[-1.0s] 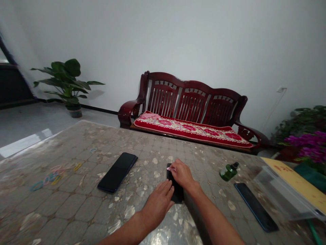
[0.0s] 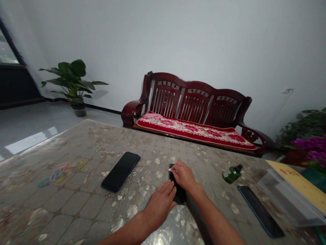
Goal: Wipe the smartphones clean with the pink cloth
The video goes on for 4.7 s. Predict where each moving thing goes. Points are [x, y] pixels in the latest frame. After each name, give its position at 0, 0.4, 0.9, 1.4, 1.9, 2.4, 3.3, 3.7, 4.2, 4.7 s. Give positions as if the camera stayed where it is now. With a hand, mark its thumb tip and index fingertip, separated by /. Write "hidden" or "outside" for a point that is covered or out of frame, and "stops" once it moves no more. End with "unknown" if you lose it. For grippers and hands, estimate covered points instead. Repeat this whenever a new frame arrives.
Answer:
pink cloth: [172, 170] [172, 166] [172, 166] [173, 167] [178, 166] [177, 169] [175, 167] [173, 171] stops
right hand: [172, 169]/[172, 173] [172, 166]/[172, 169] [173, 166]/[172, 169] [175, 167]/[173, 170] [181, 167]/[177, 168] [182, 170]/[177, 171] [179, 168]/[175, 168] [177, 171]/[173, 172] stops

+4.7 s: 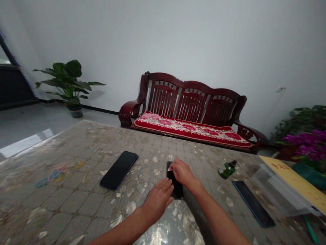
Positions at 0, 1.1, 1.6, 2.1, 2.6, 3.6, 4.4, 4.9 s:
pink cloth: [170, 169] [178, 167] [177, 171] [175, 173] [172, 171] [170, 172] [173, 179] [173, 181]
left hand: [172, 197]/[175, 189] [171, 197]/[175, 188] [170, 198]/[175, 188] [171, 198]/[175, 188] [171, 199]/[175, 188] [172, 198]/[173, 196] stops
right hand: [175, 169]/[170, 171] [179, 167]/[177, 169] [179, 172]/[177, 172] [176, 172]/[174, 173] [174, 171]/[172, 173] [170, 171]/[170, 174] [174, 179]/[173, 182] [175, 180]/[172, 182]

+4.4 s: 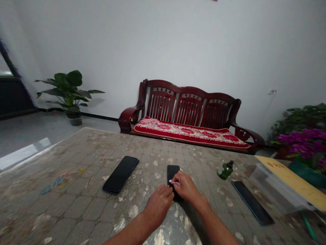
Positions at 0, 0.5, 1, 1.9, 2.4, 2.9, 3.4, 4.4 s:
pink cloth: [174, 182] [174, 184] [177, 185] [172, 184] [171, 185] [174, 188] [187, 180] [187, 178]
left hand: [172, 199]/[174, 198] [172, 199]/[175, 198] [172, 200]/[174, 199] [174, 199]/[174, 200] [174, 198]/[172, 202] [173, 197]/[173, 202] [171, 182]/[177, 180] [164, 191]/[167, 175]
right hand: [175, 181]/[174, 184] [175, 183]/[173, 185] [178, 184]/[176, 186] [174, 184]/[170, 185] [172, 184]/[169, 186] [173, 186]/[173, 190] [186, 177]/[186, 177] [186, 174]/[186, 175]

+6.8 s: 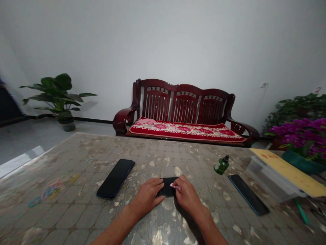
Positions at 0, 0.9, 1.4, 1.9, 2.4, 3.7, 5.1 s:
pink cloth: [174, 186] [175, 190] [175, 188] [173, 181] [172, 179] [182, 184] [186, 177]
left hand: [162, 197]/[165, 186] [162, 197]/[165, 186] [162, 197]/[165, 186] [162, 197]/[165, 186] [162, 198]/[165, 187] [162, 196]/[166, 185] [166, 192]/[168, 184]
right hand: [179, 187]/[173, 188] [180, 189]/[173, 192] [181, 188]/[174, 191] [177, 180]/[170, 183] [176, 178]/[169, 180] [186, 185]/[179, 188] [187, 178]/[182, 177]

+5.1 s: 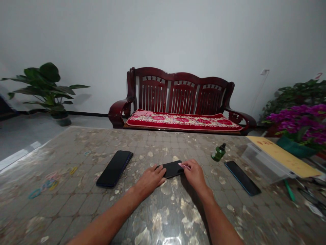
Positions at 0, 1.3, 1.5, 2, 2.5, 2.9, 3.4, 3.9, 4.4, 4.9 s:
silver smartphone: [170, 170] [167, 164] [168, 164] [169, 164] [169, 165] [169, 168] [168, 170] [170, 174] [173, 181] [174, 179]
pink cloth: [183, 165] [175, 159] [175, 160] [187, 158] [188, 159] [184, 162] [179, 162] [178, 161] [175, 163] [171, 164]
left hand: [164, 179]/[166, 172] [162, 166]/[163, 166] [162, 167]/[164, 166] [162, 168]/[165, 165] [162, 170]/[161, 172] [166, 169]/[162, 164] [165, 185]/[160, 165] [166, 189]/[164, 178] [175, 204]/[175, 182] [178, 201]/[179, 183]
right hand: [184, 165]/[180, 165] [178, 163]/[171, 160] [179, 163]/[173, 160] [188, 159]/[183, 156] [189, 157]/[186, 156] [183, 158]/[181, 158] [178, 159]/[175, 159] [176, 159]/[174, 158] [173, 160]/[172, 162] [175, 164]/[169, 167]

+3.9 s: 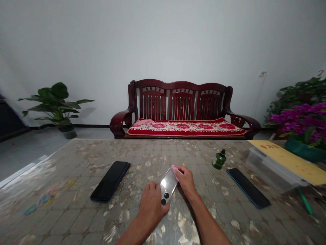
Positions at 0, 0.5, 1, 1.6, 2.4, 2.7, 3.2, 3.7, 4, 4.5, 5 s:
silver smartphone: [168, 185] [171, 193] [172, 191] [172, 188] [172, 190] [172, 189] [172, 196] [174, 201] [176, 203] [169, 187] [164, 186]
pink cloth: [176, 171] [173, 172] [169, 174] [166, 175] [168, 182] [168, 174] [174, 182] [176, 192] [181, 186] [178, 178] [169, 184]
left hand: [163, 203]/[161, 190] [173, 220]/[173, 194] [177, 217]/[177, 196] [177, 213]/[176, 195] [176, 214]/[176, 200] [172, 211]/[173, 202] [165, 201]/[179, 177] [166, 209]/[184, 180] [169, 215]/[182, 188] [171, 194]/[166, 179] [164, 194]/[163, 179]
right hand: [174, 168]/[172, 168] [170, 169]/[170, 172] [173, 174]/[167, 178] [171, 176]/[164, 177] [173, 180]/[166, 183] [171, 175]/[165, 176] [176, 183]/[170, 182] [180, 191]/[172, 195] [184, 186]/[178, 186] [180, 179]/[176, 180] [174, 184]/[169, 186]

